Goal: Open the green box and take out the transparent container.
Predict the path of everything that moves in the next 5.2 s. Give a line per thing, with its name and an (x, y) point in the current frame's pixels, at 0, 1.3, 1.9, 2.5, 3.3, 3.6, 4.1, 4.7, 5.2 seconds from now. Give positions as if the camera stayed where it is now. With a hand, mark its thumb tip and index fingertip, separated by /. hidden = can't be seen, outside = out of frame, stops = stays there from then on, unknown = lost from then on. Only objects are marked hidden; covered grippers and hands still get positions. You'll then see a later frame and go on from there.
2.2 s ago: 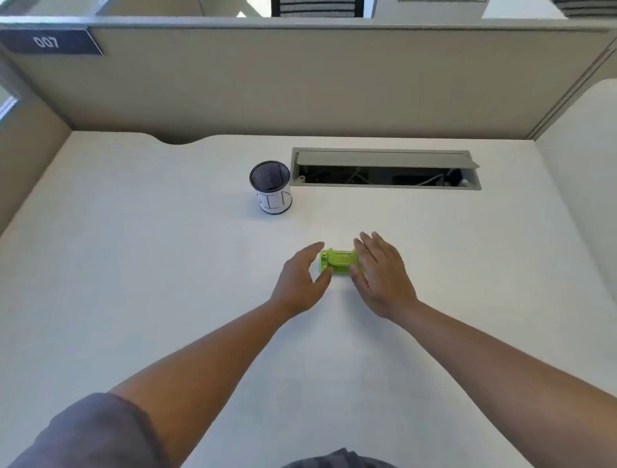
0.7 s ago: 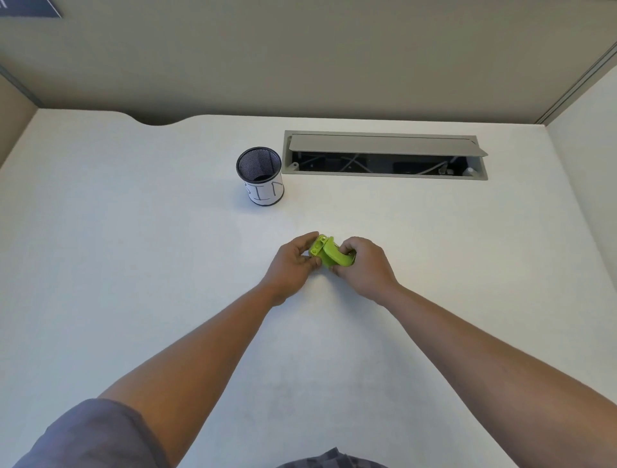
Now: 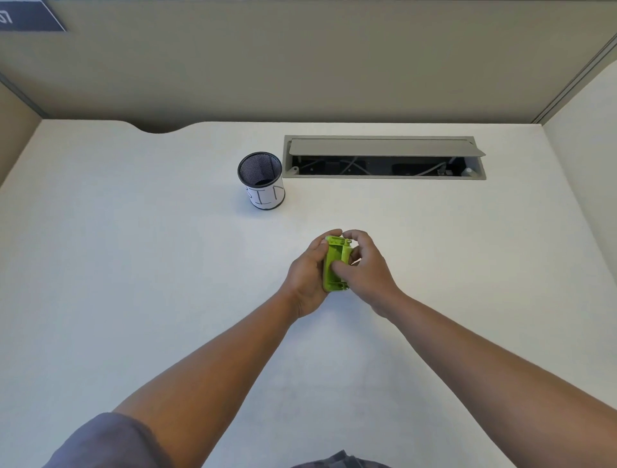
green plastic box (hole punch): (336, 262) (329, 263) (331, 260) (325, 267) (322, 268) (323, 268) (328, 263) stops
left hand: (325, 245)/(341, 236) (325, 253)/(333, 258) (328, 251)/(338, 255) (321, 241)/(334, 244) (317, 243)/(331, 250) (317, 244)/(332, 251) (310, 228)/(343, 242) stops
right hand: (335, 264)/(341, 236) (326, 272)/(326, 253) (330, 269)/(342, 251) (314, 271)/(335, 265) (311, 271)/(329, 269) (314, 268)/(330, 268) (317, 260)/(336, 263) stops

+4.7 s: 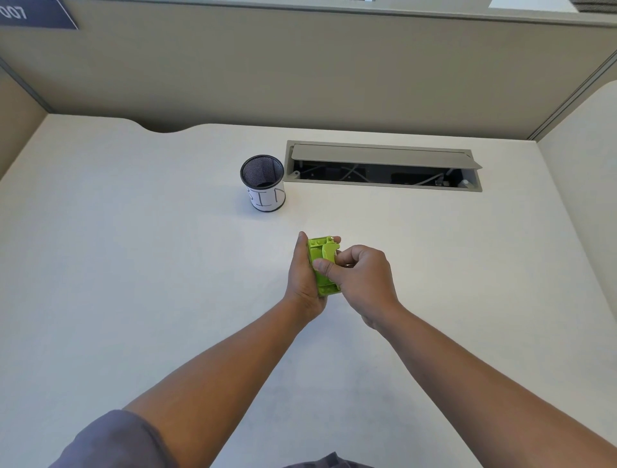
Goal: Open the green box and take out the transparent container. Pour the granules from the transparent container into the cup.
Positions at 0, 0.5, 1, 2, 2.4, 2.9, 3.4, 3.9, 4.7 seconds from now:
green plastic box (hole punch): (325, 265) (325, 264) (323, 267) (327, 263) (341, 260) (348, 266) stops
transparent plastic container: hidden hidden hidden (311, 269) (305, 265) (295, 264) (294, 263) (293, 254) (290, 237)
left hand: (304, 234)/(339, 245) (305, 231)/(339, 247) (308, 237)/(335, 254) (302, 237)/(334, 244) (292, 234)/(323, 245) (282, 236)/(313, 245) (282, 234)/(312, 243) (280, 227)/(310, 231) (274, 216)/(293, 219)
right hand: (315, 262)/(333, 268) (317, 262)/(335, 269) (315, 263)/(332, 269) (318, 258)/(337, 263) (333, 256)/(353, 260) (340, 266)/(356, 261) (338, 267)/(354, 262) (309, 261)/(324, 248) (295, 268)/(311, 242)

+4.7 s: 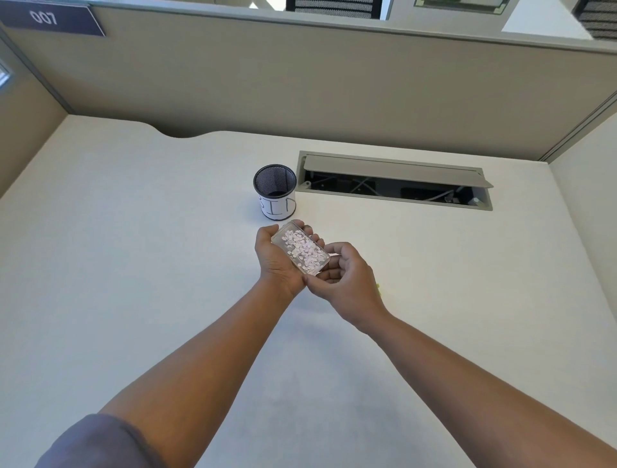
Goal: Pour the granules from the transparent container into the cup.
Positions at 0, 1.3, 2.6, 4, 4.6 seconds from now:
transparent plastic container: (301, 248) (296, 181) (277, 182) (276, 188) (278, 180)
left hand: (286, 226)/(305, 230) (294, 194)/(253, 160) (288, 193)/(257, 164) stops
right hand: (305, 279)/(322, 254) (307, 198)/(317, 175) (291, 181)/(287, 155) (301, 195)/(300, 196) (300, 192)/(299, 190)

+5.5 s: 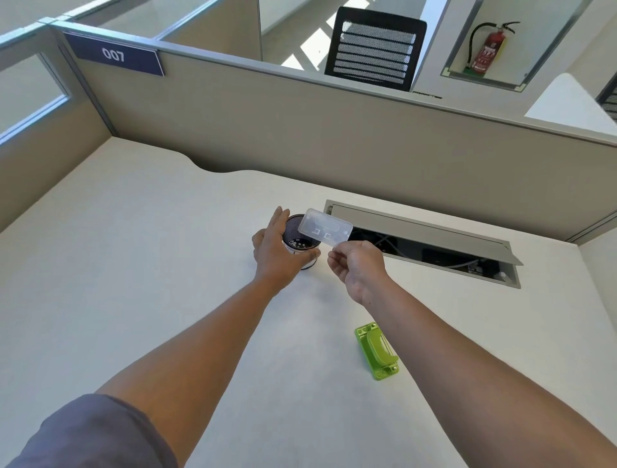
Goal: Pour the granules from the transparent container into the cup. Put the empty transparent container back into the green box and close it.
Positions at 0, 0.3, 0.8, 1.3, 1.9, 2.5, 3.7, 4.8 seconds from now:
green plastic box (hole punch): (377, 350) (377, 350) (377, 350) (377, 350) (373, 345) (371, 345) (356, 329) (353, 326)
transparent plastic container: (326, 228) (334, 241) (342, 288) (347, 310) (342, 322) (341, 325) hidden hidden
left hand: (319, 251)/(286, 212) (319, 242)/(305, 230) (349, 280)/(350, 278) (340, 262)/(358, 290) (330, 281)/(357, 310) (332, 283)/(356, 311) (340, 291)/(381, 317) (354, 307)/(363, 301)
right hand: (334, 250)/(341, 244) (340, 266)/(351, 256) (345, 320)/(357, 307) (363, 335)/(372, 321) (366, 354)/(378, 330) (367, 356)/(377, 330) (360, 331)/(367, 310) (351, 330)/(361, 305)

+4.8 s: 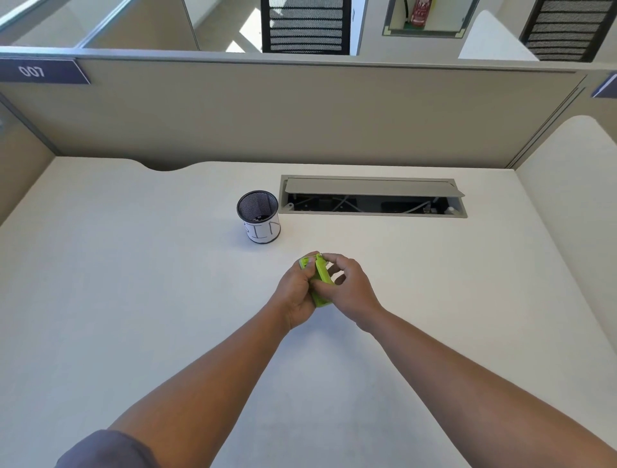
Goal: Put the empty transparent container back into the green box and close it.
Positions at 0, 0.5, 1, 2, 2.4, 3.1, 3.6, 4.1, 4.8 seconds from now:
green plastic box (hole punch): (318, 279) (315, 276) (323, 273) (323, 283) (326, 290) (330, 290) (321, 280) (330, 285) (332, 290)
left hand: (315, 261)/(322, 256) (304, 260)/(316, 259) (323, 294)/(328, 261) (305, 268)/(314, 269) (309, 270)/(317, 273) (312, 272)/(320, 274) (298, 273)/(307, 271) (305, 282)/(306, 272) (316, 307)/(319, 284)
right hand: (312, 281)/(318, 257) (332, 290)/(328, 283) (340, 287)/(334, 282) (341, 299)/(334, 291) (335, 271)/(329, 277) (337, 267)/(331, 275) (336, 298)/(333, 281) (340, 310)/(339, 284) (349, 306)/(345, 285)

